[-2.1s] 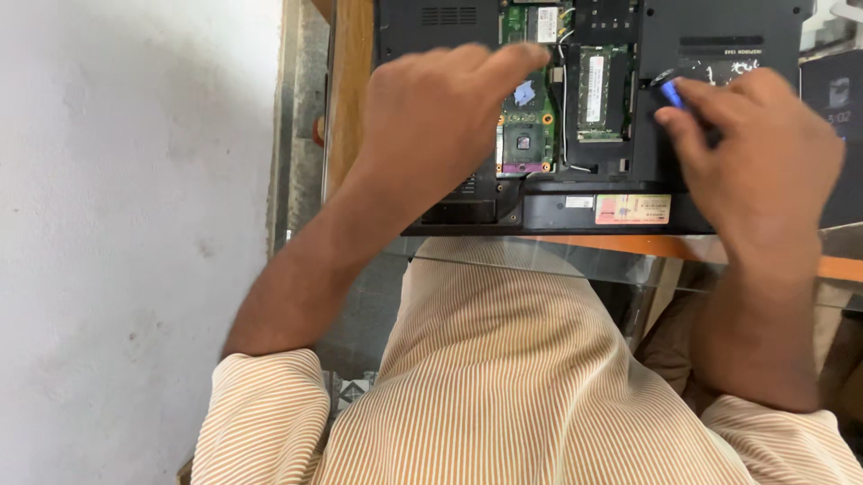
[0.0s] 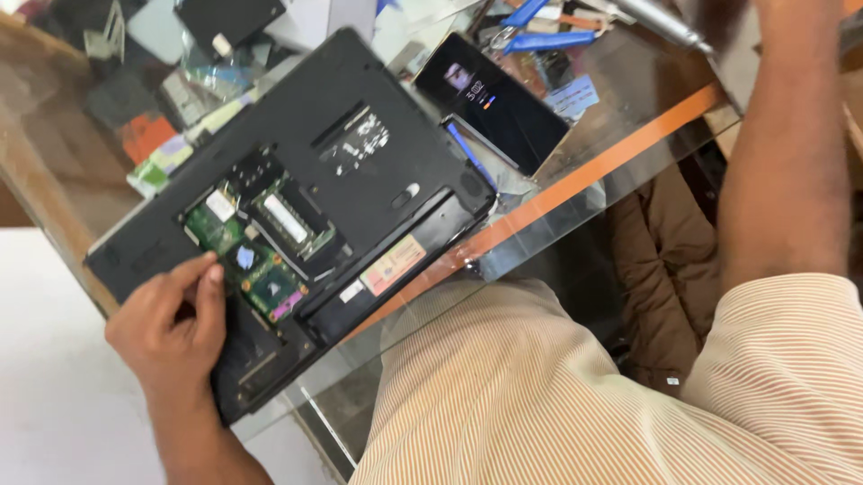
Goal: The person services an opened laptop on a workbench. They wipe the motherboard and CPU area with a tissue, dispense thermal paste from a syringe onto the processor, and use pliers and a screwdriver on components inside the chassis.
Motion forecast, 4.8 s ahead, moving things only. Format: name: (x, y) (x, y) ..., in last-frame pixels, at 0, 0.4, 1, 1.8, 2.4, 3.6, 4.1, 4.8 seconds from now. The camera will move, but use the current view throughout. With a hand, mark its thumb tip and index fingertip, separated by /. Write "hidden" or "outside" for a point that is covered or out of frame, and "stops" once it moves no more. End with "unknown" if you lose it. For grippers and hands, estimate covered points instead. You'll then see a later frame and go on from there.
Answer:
white and orange toothbrush: hidden hidden (322, 268) (331, 274) (436, 181) hidden (602, 104) hidden
left hand: (215, 265)/(212, 265) (189, 289)/(199, 276) (245, 287)/(240, 267) (238, 288)/(225, 267) (281, 296)/(263, 301) (294, 304)/(284, 285) (289, 310)/(278, 320) (424, 399)/(416, 365)

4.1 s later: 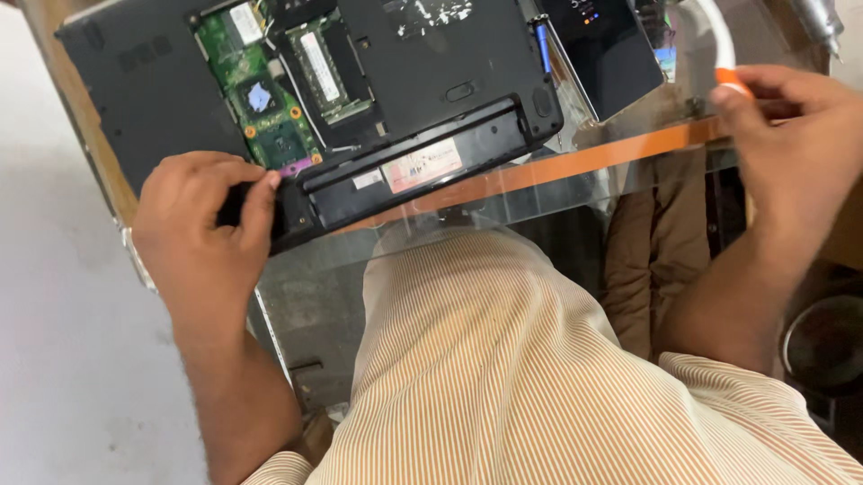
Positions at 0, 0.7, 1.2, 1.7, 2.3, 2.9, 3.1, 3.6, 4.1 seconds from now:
left hand: (272, 174)/(254, 180) (391, 333)/(393, 295) outside outside outside outside outside outside outside
right hand: (728, 92)/(749, 72) (427, 442)/(384, 448) outside outside outside outside outside outside outside

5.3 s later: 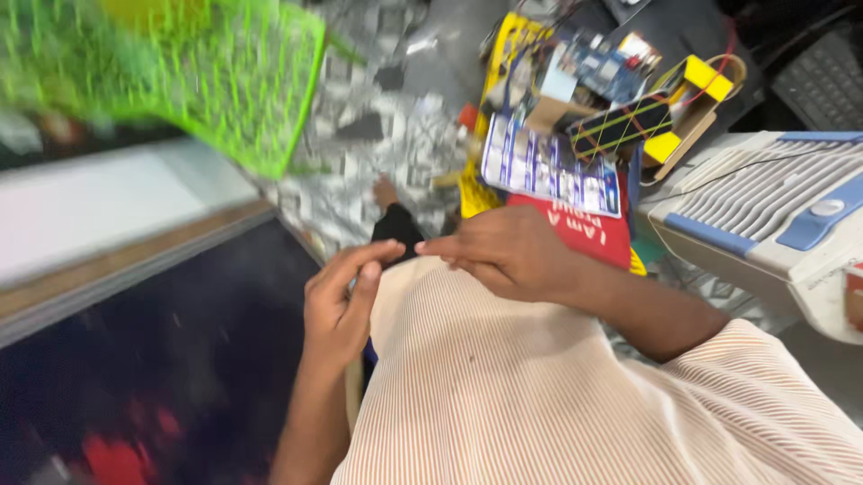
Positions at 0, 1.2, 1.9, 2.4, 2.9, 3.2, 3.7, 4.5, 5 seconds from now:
left hand: (378, 263)/(388, 241) outside outside outside outside outside outside outside outside
right hand: (456, 262)/(428, 242) outside outside outside outside outside outside outside outside

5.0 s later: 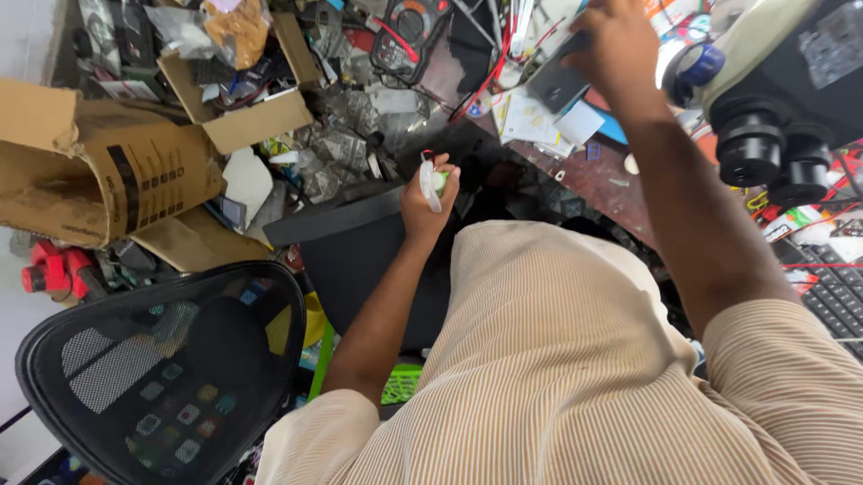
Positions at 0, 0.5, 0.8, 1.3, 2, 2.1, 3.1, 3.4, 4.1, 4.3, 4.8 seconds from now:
green bottle with white top: (434, 182) (469, 155) (470, 160) (547, 176) (623, 239) (606, 241) (626, 248) (612, 252) (651, 244) (666, 246) (661, 304)
grey smartphone: (564, 74) (597, 55) (618, 42) (578, 70) stops
yellow patterned plastic sheet: (741, 186) (741, 186) (741, 186) (741, 186) (754, 175) (783, 162) (729, 204) (709, 205) stops
left hand: (458, 169)/(445, 156) (489, 147)/(477, 134) (494, 152)/(482, 142) (573, 180)/(562, 172) (649, 245)/(647, 230) (632, 243)/(620, 235) (653, 254)/(638, 245) (638, 255)/(625, 246) (672, 252)/(670, 238) (687, 260)/(685, 242) (657, 317)/(674, 311)

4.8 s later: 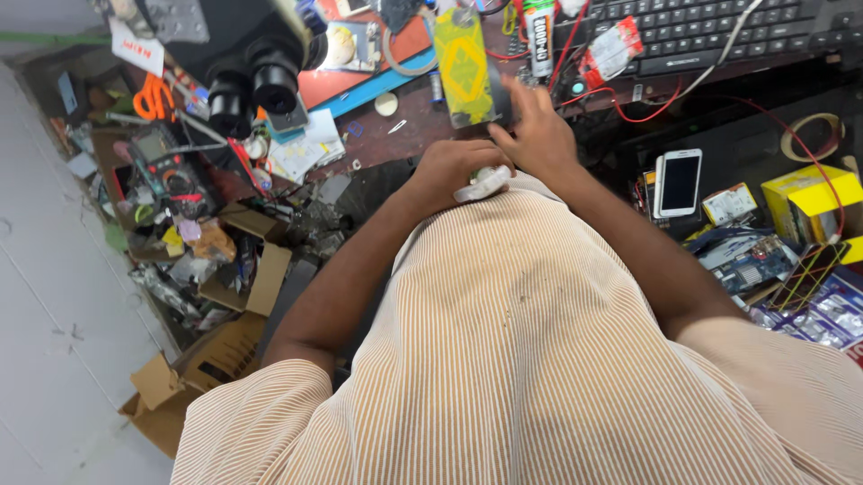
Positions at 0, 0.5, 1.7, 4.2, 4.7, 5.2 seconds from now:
green bottle with white top: (483, 179) (433, 194) (422, 158) (301, 183) (289, 179) (316, 136)
yellow patterned plastic sheet: (464, 67) (491, 54) (416, 22) hidden hidden hidden
white tissue: hidden hidden hidden (279, 166) (268, 160) (294, 122)
left hand: (501, 189)/(507, 171) (455, 194)/(451, 179) (415, 180)/(416, 133) (41, 5)/outside unknown
right hand: (484, 122)/(500, 67) (478, 4)/outside (416, 177)/(405, 130) (275, 189)/(283, 173) (266, 185)/(274, 169) (286, 143)/(305, 136)

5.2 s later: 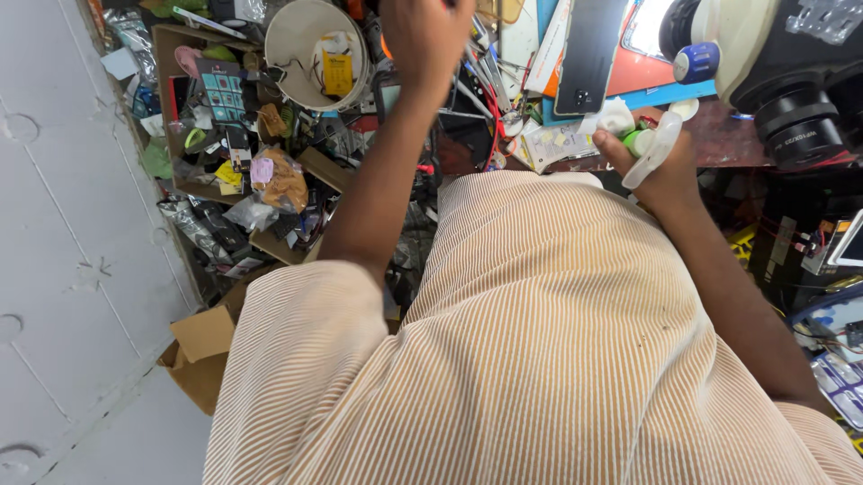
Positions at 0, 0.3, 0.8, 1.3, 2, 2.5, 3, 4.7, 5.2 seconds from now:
green bottle with white top: (645, 141) (644, 143) (638, 125) (572, 118) (613, 100) (620, 70) (608, 99) (601, 71) (600, 72)
white tissue: (614, 117) (610, 119) (614, 110) (564, 101) (594, 96) (606, 49) (594, 95) hidden hidden
thin metal tweezers: hidden hidden hidden hidden (434, 86) (461, 117) (472, 133) (309, 230) hidden
left hand: outside (511, 107)/(470, 47) (490, 123)/(456, 67) (487, 108)/(458, 49) (482, 124)/(453, 73) (481, 145)/(466, 111) (444, 113)/(451, 102) (260, 231)/(263, 214) unknown
right hand: (598, 139)/(613, 134) (598, 143)/(611, 135) (590, 128)/(610, 119) (545, 124)/(582, 87) (585, 84)/(606, 59) (593, 59)/(600, 13) (561, 100)/(594, 77) (569, 49)/(574, 40) (562, 48)/(566, 36)

